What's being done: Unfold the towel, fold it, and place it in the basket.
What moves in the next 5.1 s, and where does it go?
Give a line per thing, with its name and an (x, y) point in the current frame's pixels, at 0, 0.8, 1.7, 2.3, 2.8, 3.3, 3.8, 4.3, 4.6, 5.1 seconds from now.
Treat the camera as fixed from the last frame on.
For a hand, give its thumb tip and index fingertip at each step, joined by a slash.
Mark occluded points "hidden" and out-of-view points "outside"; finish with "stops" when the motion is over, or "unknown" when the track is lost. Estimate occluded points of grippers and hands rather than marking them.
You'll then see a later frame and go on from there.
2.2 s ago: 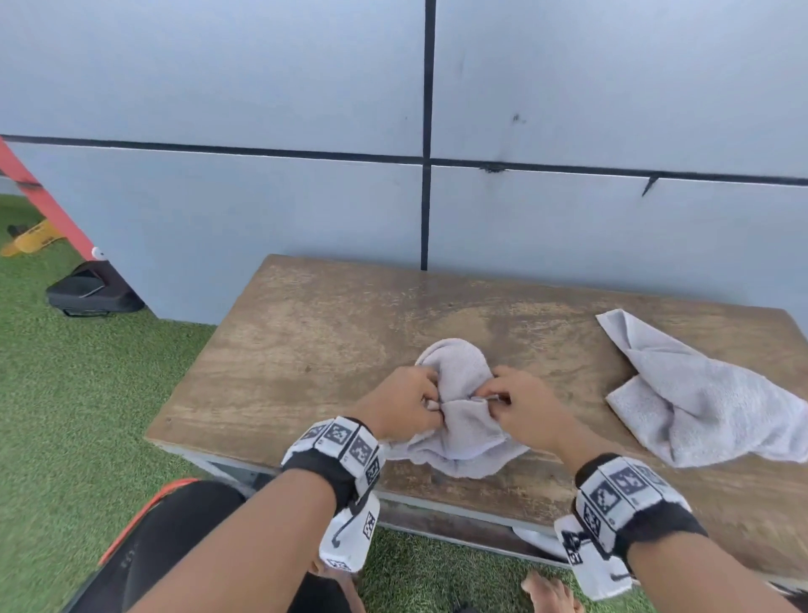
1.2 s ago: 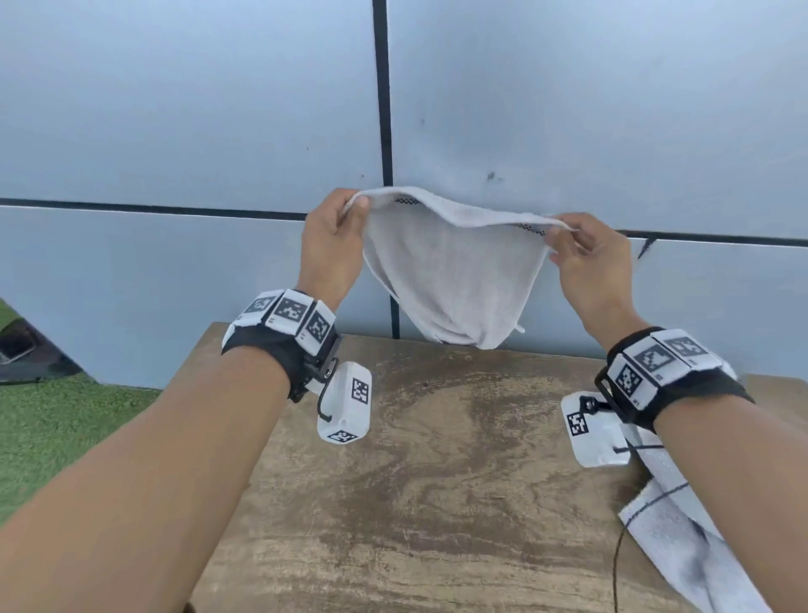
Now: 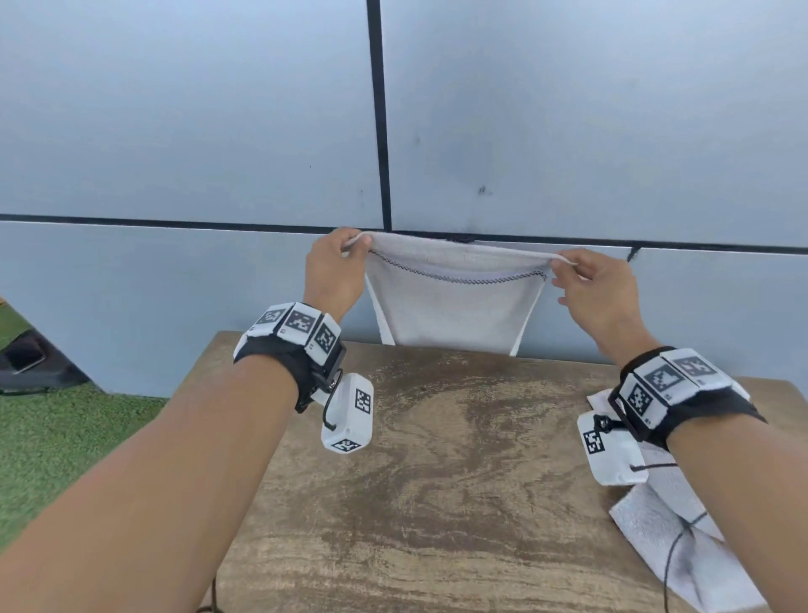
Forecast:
light grey towel with checkered stripe: (454, 293) (462, 345) (461, 511) outside outside (450, 501) (455, 495) (454, 534) outside outside
left hand: (365, 234)/(371, 241) (354, 334)/(341, 347) (309, 527)/(290, 565) outside (317, 518)/(312, 541) (354, 372)/(352, 378) (371, 378)/(370, 374) (373, 441)/(375, 417) (481, 544)/(473, 514) outside/(444, 610)
right hand: (553, 258)/(545, 259) (560, 330)/(568, 346) (634, 567)/(641, 597) outside (633, 541)/(639, 575) (551, 381)/(560, 406) (539, 391)/(537, 389) (516, 450)/(523, 451) (475, 529)/(486, 528) outside

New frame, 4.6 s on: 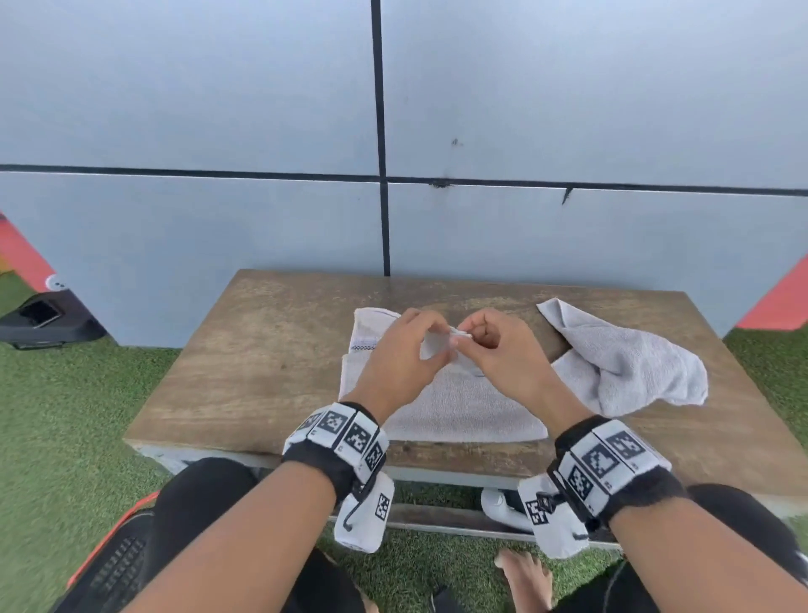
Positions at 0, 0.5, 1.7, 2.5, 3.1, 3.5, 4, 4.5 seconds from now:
light grey towel with checkered stripe: (452, 394) (429, 424) (444, 369) (451, 382) (452, 385) (452, 385) (454, 379) (470, 380)
left hand: (455, 353)/(450, 335) (428, 384)/(433, 373) (455, 304)/(458, 300) (463, 302)/(464, 289) (463, 304)/(462, 300) (466, 302)/(459, 300) (469, 307)/(457, 298) (429, 331)/(424, 332)
right hand: (451, 339)/(458, 338) (435, 379)/(430, 377) (464, 300)/(460, 299) (473, 300)/(464, 298) (472, 302)/(465, 301) (465, 301)/(466, 301) (471, 295)/(468, 295) (548, 280)/(539, 287)

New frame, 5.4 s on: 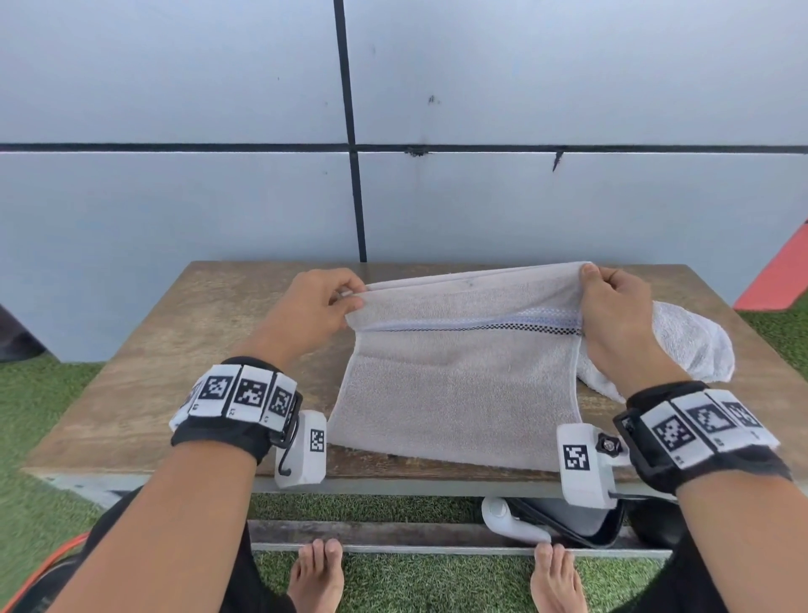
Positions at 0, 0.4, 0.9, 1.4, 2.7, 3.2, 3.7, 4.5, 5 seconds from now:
light grey towel with checkered stripe: (463, 369) (460, 369) (451, 356) (416, 192) (404, 381) (407, 381) (406, 381) (408, 431) (409, 445)
left hand: (359, 301)/(365, 302) (355, 286)/(359, 293) (329, 266)/(334, 272) (263, 139)/(268, 149) (307, 339)/(307, 347) (311, 334)/(307, 339) (314, 339)/(305, 347) (301, 385)/(299, 388) (299, 395)/(283, 399)
right hand: (586, 262)/(575, 274) (588, 263)/(577, 277) (568, 239)/(562, 253) (592, 138)/(586, 148) (492, 326)/(496, 339) (493, 326)/(496, 340) (489, 333)/(480, 335) (498, 384)/(509, 392) (514, 388)/(512, 390)

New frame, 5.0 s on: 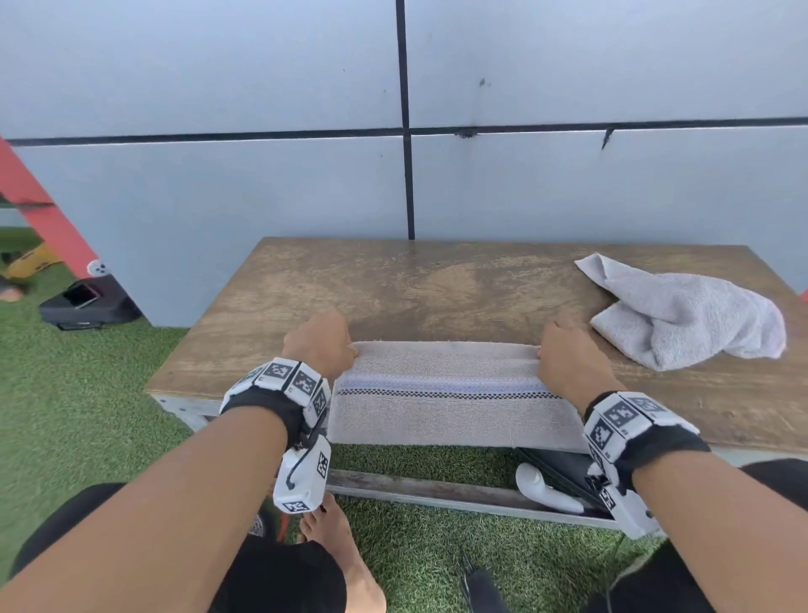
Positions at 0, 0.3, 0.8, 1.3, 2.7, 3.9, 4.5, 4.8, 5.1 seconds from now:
light grey towel with checkered stripe: (449, 394) (453, 278) (459, 332) (460, 333) (454, 339) (448, 344) (459, 347) (459, 348) (449, 326)
left hand: (356, 346)/(342, 348) (339, 249)/(328, 252) (362, 365)/(353, 358) (360, 340)/(347, 367) (443, 332)/(434, 301) (411, 339)/(389, 309) (374, 399)/(420, 355) (406, 417)/(422, 379) (401, 327)/(404, 333)
right hand: (551, 351)/(548, 353) (576, 239)/(573, 231) (574, 351)/(570, 346) (566, 337)/(588, 350) (457, 332)/(469, 301) (477, 344)/(497, 330) (507, 380)/(482, 340) (511, 390)/(479, 341) (464, 414)/(451, 355)

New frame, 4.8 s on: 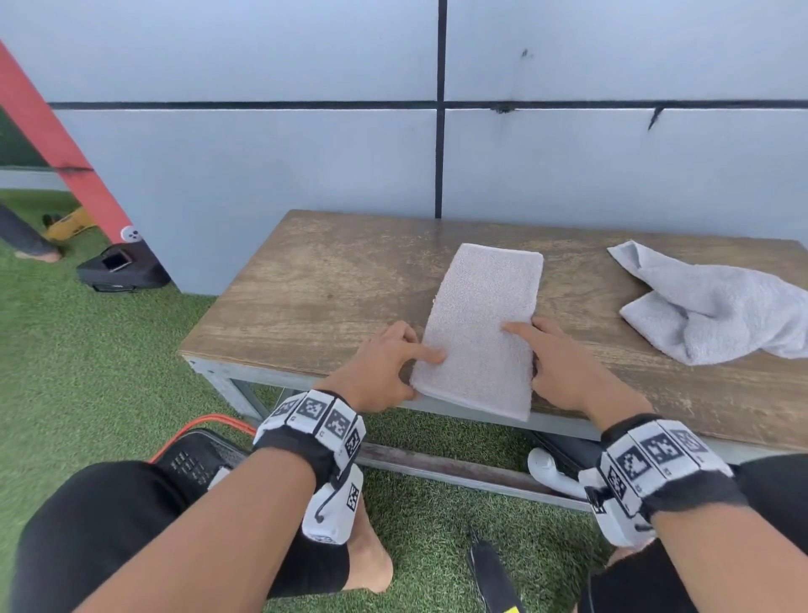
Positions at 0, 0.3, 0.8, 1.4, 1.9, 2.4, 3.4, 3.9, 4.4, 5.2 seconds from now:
light grey towel with checkered stripe: (482, 330) (475, 307) (451, 352) (443, 342) (446, 340) (419, 344) outside (134, 590) (131, 594) (72, 534)
left hand: (426, 394)/(444, 358) (427, 305)/(429, 311) (411, 312)/(410, 317) (397, 312)/(392, 319) (425, 312)/(419, 307) (404, 322)/(389, 330) outside outside/(106, 607) (118, 612)/outside (244, 196)/(242, 213)
right hand: (532, 375)/(503, 325) (485, 394)/(474, 337) (478, 339)/(471, 343) (470, 324)/(496, 311) (457, 327)/(487, 337) (436, 336)/(464, 330) (77, 470)/(98, 405) (171, 555)/(168, 538) (139, 550)/(140, 541) (311, 146)/(303, 145)

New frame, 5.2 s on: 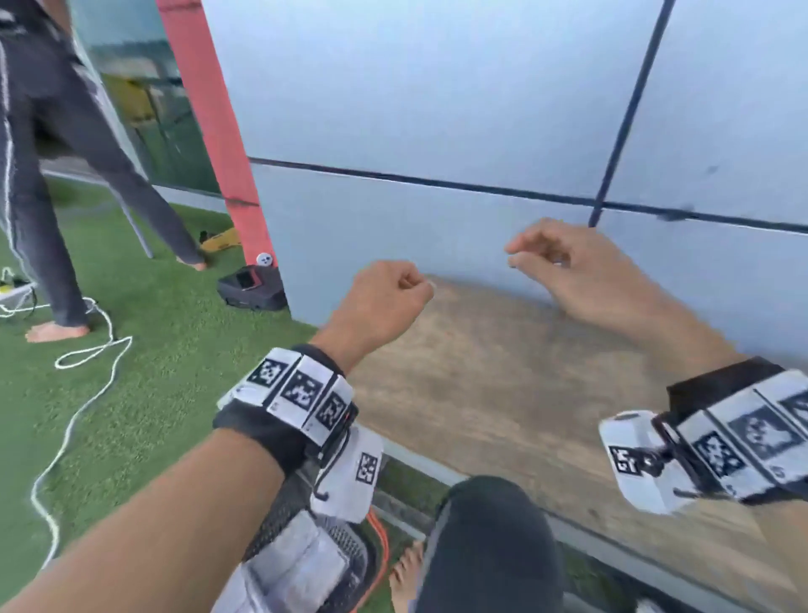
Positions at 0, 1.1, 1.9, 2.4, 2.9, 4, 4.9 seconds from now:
light grey towel with checkered stripe: hidden outside (776, 457) (752, 465) (771, 479) (774, 453) (660, 446)
left hand: (431, 287)/(426, 303) (776, 425)/(781, 433) (650, 310)/(642, 341) (618, 319)/(622, 345) (661, 373)/(651, 377) (639, 345)/(627, 342) (558, 442)/(544, 443)
right hand: (514, 258)/(505, 255) (801, 492)/outside (682, 402)/(685, 415) (687, 389)/(683, 395) (671, 398)/(677, 393) (712, 387)/(739, 427) (656, 437)/(666, 463)

